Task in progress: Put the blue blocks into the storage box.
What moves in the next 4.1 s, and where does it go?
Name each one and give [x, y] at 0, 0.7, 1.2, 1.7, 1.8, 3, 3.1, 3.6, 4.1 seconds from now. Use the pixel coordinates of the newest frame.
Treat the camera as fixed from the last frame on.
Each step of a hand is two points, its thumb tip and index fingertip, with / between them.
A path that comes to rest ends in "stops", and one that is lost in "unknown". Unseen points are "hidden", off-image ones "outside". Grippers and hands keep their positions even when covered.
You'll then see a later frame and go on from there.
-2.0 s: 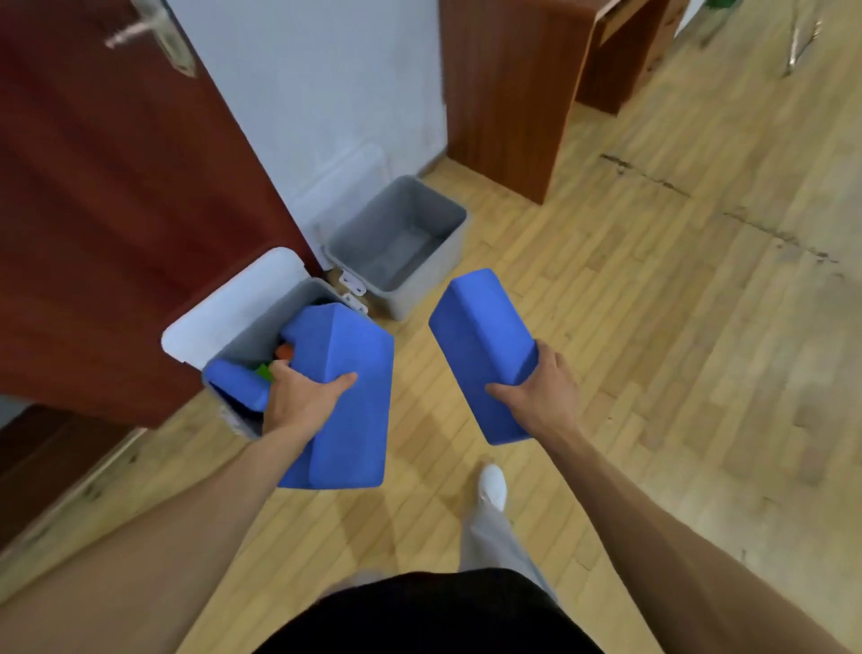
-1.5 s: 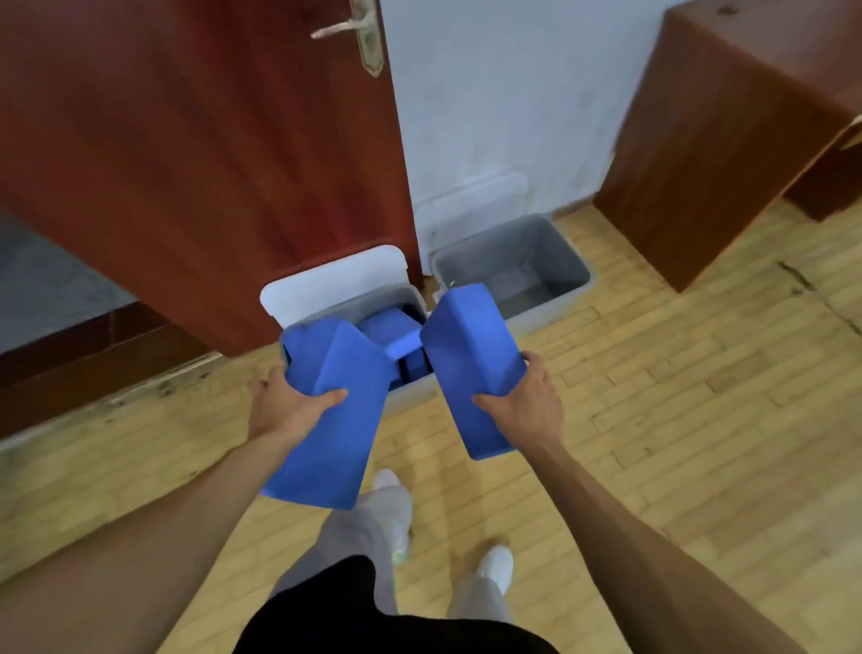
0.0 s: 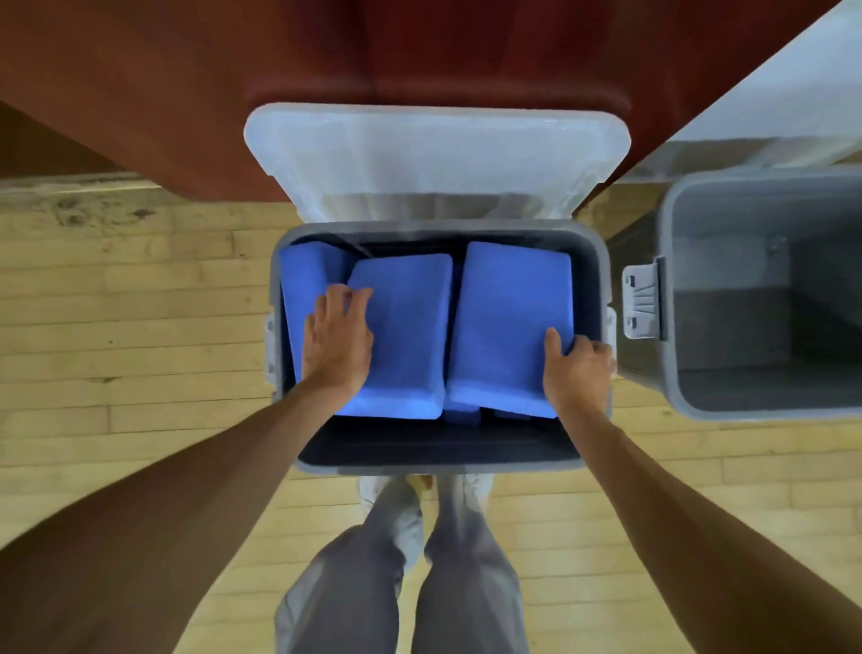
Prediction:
left hand: [358, 324]/[360, 290] [320, 617]/[353, 577] unknown
right hand: [553, 334]/[569, 342] [622, 608]/[576, 573] unknown

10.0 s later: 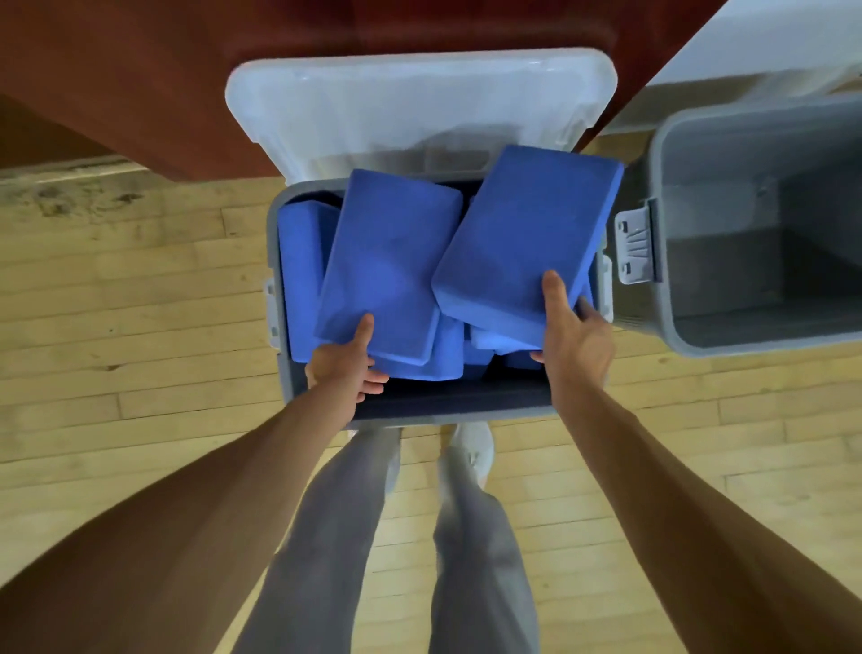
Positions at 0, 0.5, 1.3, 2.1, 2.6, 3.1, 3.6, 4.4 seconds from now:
left hand: [371, 316]/[375, 360] [396, 492]/[397, 509] unknown
right hand: [551, 274]/[542, 302] [591, 512]/[569, 506] outside outside outside outside outside outside

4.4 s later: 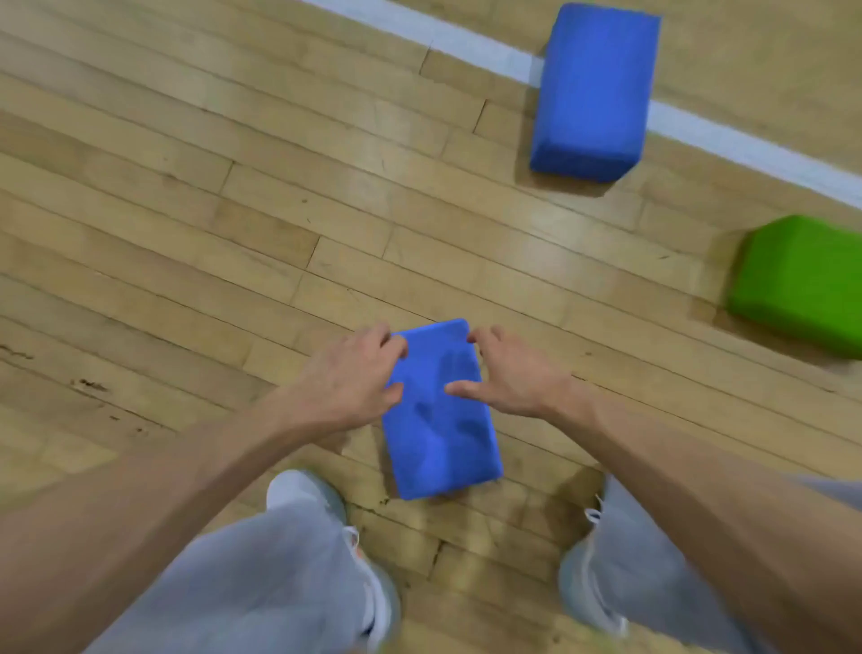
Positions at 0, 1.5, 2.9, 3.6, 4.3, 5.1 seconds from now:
blue foam block: [438, 409] [489, 258] hidden hidden hidden hidden
left hand: [404, 381]/[403, 349] [500, 199]/[459, 184] unknown
right hand: [444, 388]/[468, 338] [578, 122]/[587, 162] unknown

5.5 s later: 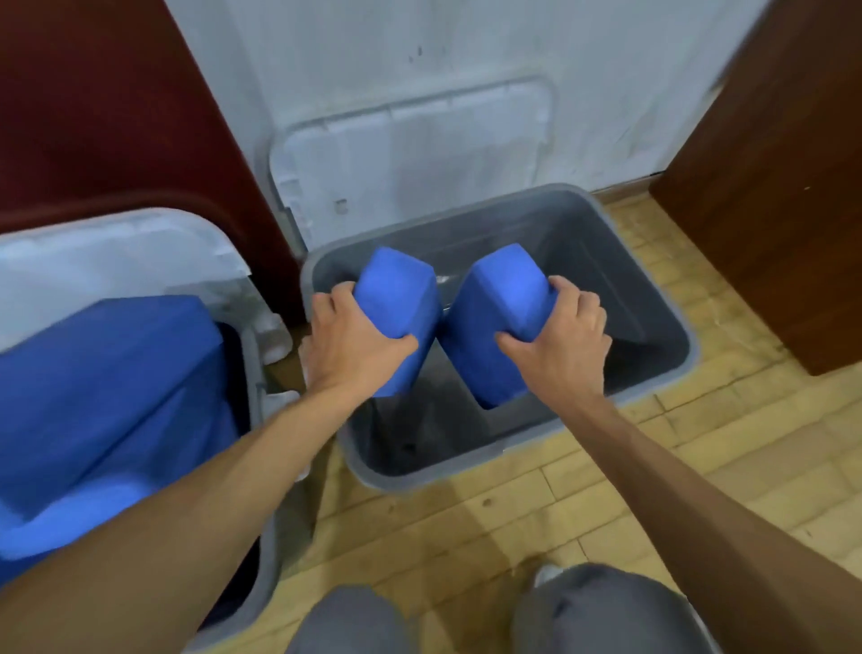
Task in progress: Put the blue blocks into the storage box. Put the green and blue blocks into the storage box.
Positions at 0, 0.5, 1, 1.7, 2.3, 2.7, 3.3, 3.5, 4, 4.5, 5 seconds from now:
blue foam block: [397, 317] [409, 358] stops
blue foam block: [496, 321] [476, 363] stops
left hand: [413, 340]/[357, 292] [406, 356]/[388, 328] [330, 429]/[346, 430] unknown
right hand: [501, 334]/[552, 282] [484, 365]/[501, 331] [588, 465]/[558, 455] unknown

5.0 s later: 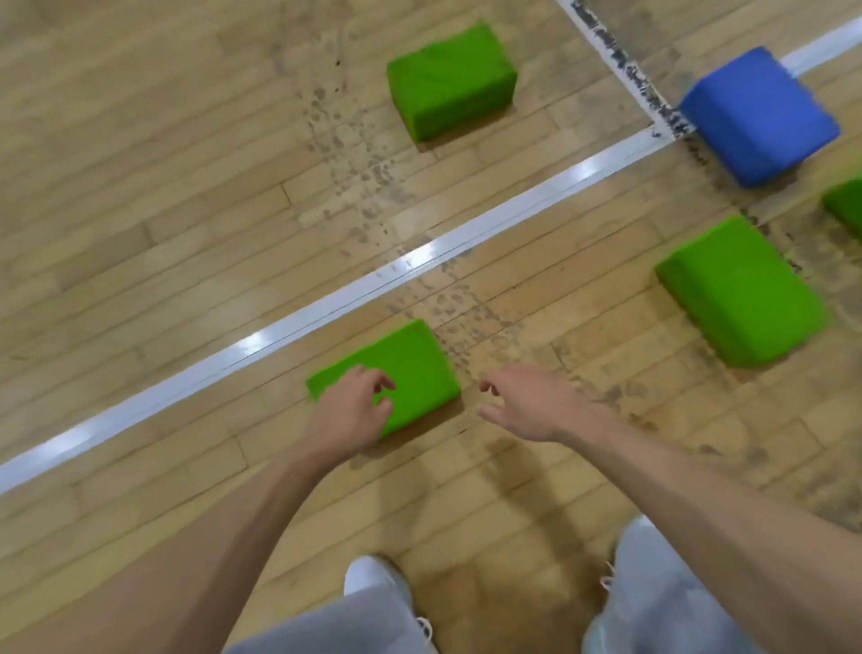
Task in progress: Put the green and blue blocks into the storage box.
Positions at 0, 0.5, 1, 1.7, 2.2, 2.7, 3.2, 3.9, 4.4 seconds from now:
green foam block: [393, 376] [388, 397] [550, 310] [570, 311] [476, 405] hidden hidden hidden hidden
green foam block: [742, 290] [742, 290] [742, 290] [727, 287] [722, 355] hidden hidden hidden hidden
left hand: [388, 400]/[393, 387] [416, 392]/[384, 349] [578, 321]/[557, 275] [613, 324]/[589, 275] [554, 401]/[457, 341] unknown
right hand: [471, 403]/[479, 387] [427, 392]/[441, 355] [626, 329]/[629, 325] [718, 305]/[725, 329] [753, 400]/outside unknown

